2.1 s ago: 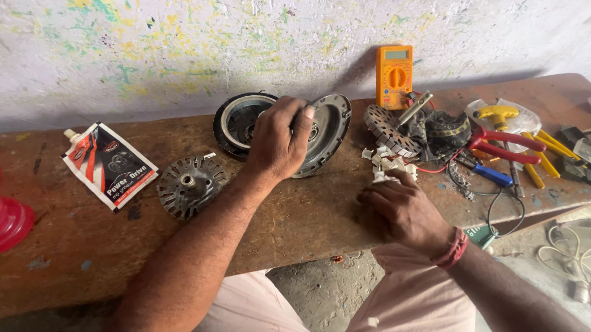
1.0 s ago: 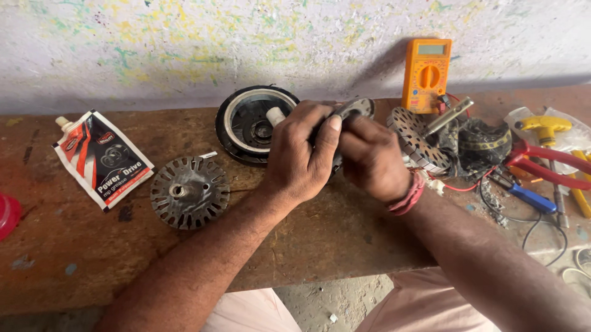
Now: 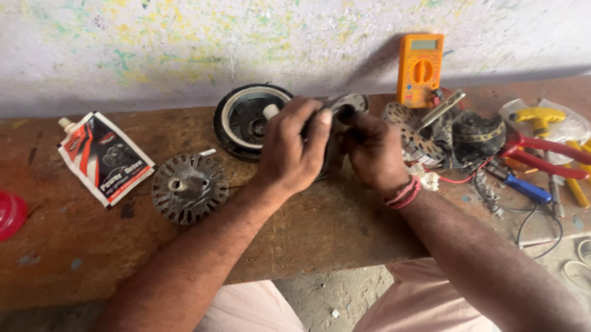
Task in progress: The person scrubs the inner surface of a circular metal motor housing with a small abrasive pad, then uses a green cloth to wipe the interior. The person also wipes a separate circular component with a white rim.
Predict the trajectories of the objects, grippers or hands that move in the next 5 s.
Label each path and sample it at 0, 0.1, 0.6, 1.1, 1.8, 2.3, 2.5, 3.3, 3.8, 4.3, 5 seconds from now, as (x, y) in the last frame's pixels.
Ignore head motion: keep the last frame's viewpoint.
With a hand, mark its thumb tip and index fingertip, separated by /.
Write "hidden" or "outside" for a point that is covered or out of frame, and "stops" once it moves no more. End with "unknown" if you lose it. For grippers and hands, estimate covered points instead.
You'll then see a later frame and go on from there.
round grey metal motor housing: (332, 131) (331, 129) (326, 135) (331, 136) (328, 135) (324, 136) stops
small piece of sandpaper: (340, 138) (339, 137) (333, 132) (345, 129) (362, 124) (359, 124) (353, 131) (345, 126) (339, 137) (332, 125) (332, 138)
left hand: (323, 109)/(323, 118) (325, 112)/(324, 118) (322, 110)/(324, 117) (324, 110)/(325, 116) (317, 109)/(321, 115) (312, 106)/(316, 115) (312, 107)/(317, 116) (312, 108)/(319, 119) (308, 108)/(315, 120) (317, 109)/(321, 116) (317, 111)/(317, 120)
right hand: (343, 132)/(333, 119) (343, 132)/(333, 125) (342, 131)/(333, 123) (341, 131)/(336, 126) (369, 122)/(381, 88) (362, 129)/(379, 103) (352, 131)/(365, 105) (345, 127)/(355, 121) (335, 142)/(335, 142) (343, 130)/(338, 126) (335, 140)/(332, 138)

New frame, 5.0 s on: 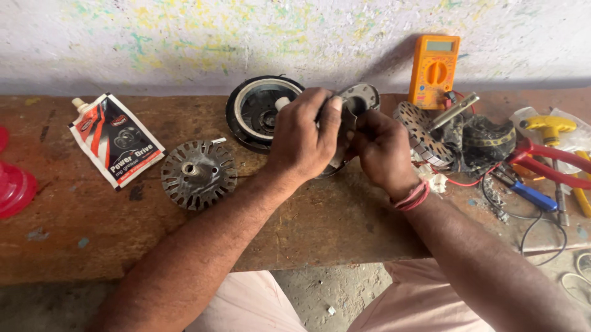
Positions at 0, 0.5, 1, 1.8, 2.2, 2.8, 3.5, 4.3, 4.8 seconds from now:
small piece of sandpaper: (349, 129) (355, 126) (354, 121) (354, 114) (342, 148) (366, 128) (355, 130) (347, 140) (339, 150)
left hand: (339, 98)/(337, 108) (342, 101)/(339, 110) (344, 101)/(340, 108) (342, 102)/(342, 107) (343, 104)/(338, 108) (336, 128)/(353, 79) (348, 114)/(355, 77) (337, 106)/(347, 84) (338, 107)/(348, 90)
right hand: (352, 131)/(350, 128) (356, 129)/(352, 126) (358, 128)/(355, 125) (358, 124)/(355, 121) (353, 129)/(355, 127) (370, 118)/(372, 115) (362, 127)/(355, 111) (360, 127)/(355, 128) (357, 130)/(355, 128)

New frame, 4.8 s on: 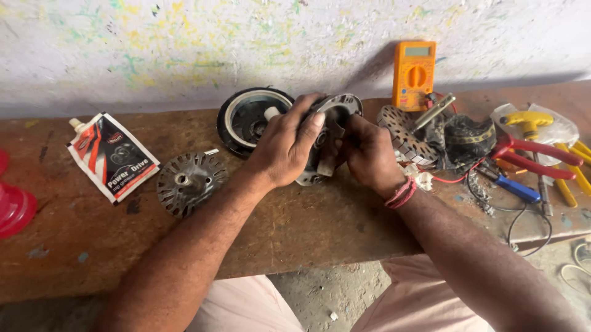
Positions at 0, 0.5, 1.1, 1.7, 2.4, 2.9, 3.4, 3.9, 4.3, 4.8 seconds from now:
round grey metal motor housing: (327, 136) (332, 135) (337, 133) (330, 136) (330, 135) (332, 132) (327, 131) (333, 133) (339, 130) (343, 132)
small piece of sandpaper: (330, 153) (335, 157) hidden hidden (337, 156) (336, 157) (340, 147) (350, 128) (350, 124) hidden
left hand: (323, 112)/(333, 96) (323, 113)/(333, 101) (328, 114)/(336, 105) (324, 115)/(331, 105) (326, 116)/(333, 107) (321, 116)/(326, 108) (319, 116)/(321, 98) (310, 135)/(327, 94) (335, 130)/(334, 103) (335, 125)/(345, 90)
right hand: (345, 133)/(343, 132) (343, 133)/(341, 130) (345, 128)/(344, 127) (341, 131)/(345, 127) (341, 129)/(345, 127) (340, 135)/(344, 132) (348, 132)/(350, 125) (356, 119)/(359, 115) (352, 124)/(355, 120) (353, 131)/(350, 129)

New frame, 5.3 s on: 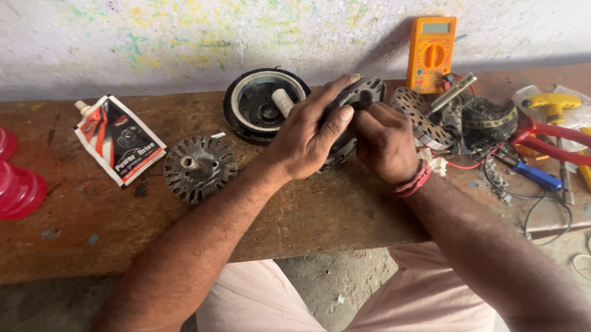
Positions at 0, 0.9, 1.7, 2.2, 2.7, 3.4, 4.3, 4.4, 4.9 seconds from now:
small piece of sandpaper: hidden hidden hidden (352, 147) (354, 147) (357, 130) (346, 140) (345, 141) (340, 147)
left hand: (343, 113)/(350, 79) (344, 111)/(351, 77) (347, 113)/(357, 77) (345, 110)/(354, 75) (337, 111)/(338, 80) (316, 112)/(313, 81) (338, 107)/(345, 94) (333, 104)/(339, 97) (336, 103)/(342, 93)
right hand: (356, 123)/(354, 119) (355, 120)/(356, 114) (358, 120)/(360, 116) (351, 121)/(358, 116) (351, 122)/(355, 122) (358, 116)/(357, 104) (359, 122)/(353, 114) stops

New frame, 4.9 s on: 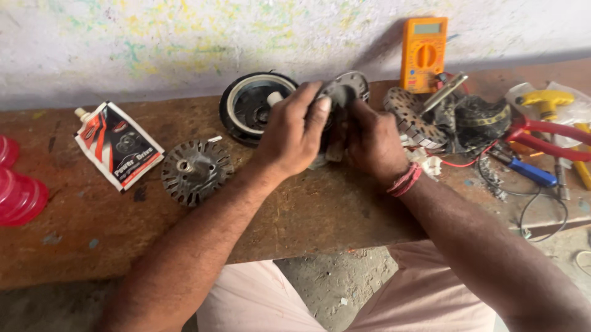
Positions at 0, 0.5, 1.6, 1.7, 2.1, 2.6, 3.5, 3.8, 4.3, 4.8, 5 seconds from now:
small piece of sandpaper: (337, 144) (350, 140) (347, 141) (347, 140) (348, 140) (385, 157) stops
dark green cloth: (476, 122) (476, 122) (476, 122) (476, 122) (476, 122) (476, 122) (354, 108) (351, 113) (347, 102) (326, 145) (355, 115)
left hand: (333, 100)/(339, 89) (337, 98)/(343, 85) (332, 95)/(340, 86) (331, 95)/(339, 85) (322, 93)/(330, 87) (320, 90)/(332, 91) (339, 102)/(349, 92) (345, 104)/(352, 100) (334, 91)/(341, 92) (331, 90)/(333, 97) (331, 91)/(334, 100)
right hand: (351, 117)/(350, 114) (355, 108)/(354, 104) (352, 111)/(356, 108) (353, 111)/(353, 105) (362, 116)/(366, 115) (488, 115)/(512, 93) (343, 121)/(350, 107) (325, 153)/(314, 144) (347, 121)/(348, 103) (321, 146)/(323, 144) (363, 121)/(353, 118)

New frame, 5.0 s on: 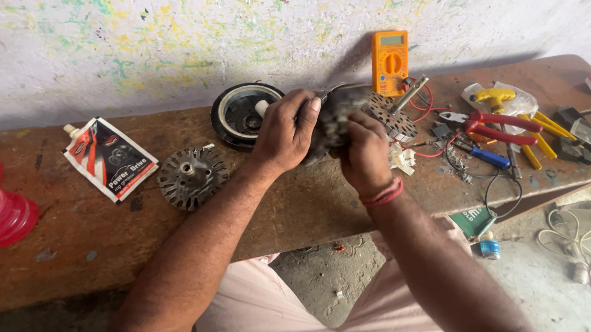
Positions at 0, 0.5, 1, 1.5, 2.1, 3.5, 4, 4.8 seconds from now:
round grey metal motor housing: (331, 122) (326, 123) (322, 124) (320, 128) (327, 125) (343, 86) (338, 86) (331, 93)
dark green cloth: (338, 120) (316, 160) (318, 136) (351, 107) (332, 118) (444, 131) (435, 131) (432, 130)
left hand: (316, 100)/(318, 108) (312, 98)/(311, 109) (311, 99)/(308, 109) (311, 97)/(311, 109) (315, 98)/(315, 107) (314, 70)/(304, 71) (329, 79)/(291, 73) (292, 135)/(275, 123)
right hand: (345, 126)/(335, 124) (314, 153)/(316, 147) (314, 157)/(322, 146) (355, 115)/(353, 104) (330, 130)/(338, 115) (467, 136)/(468, 131) (459, 133)/(460, 130) (459, 136)/(458, 131)

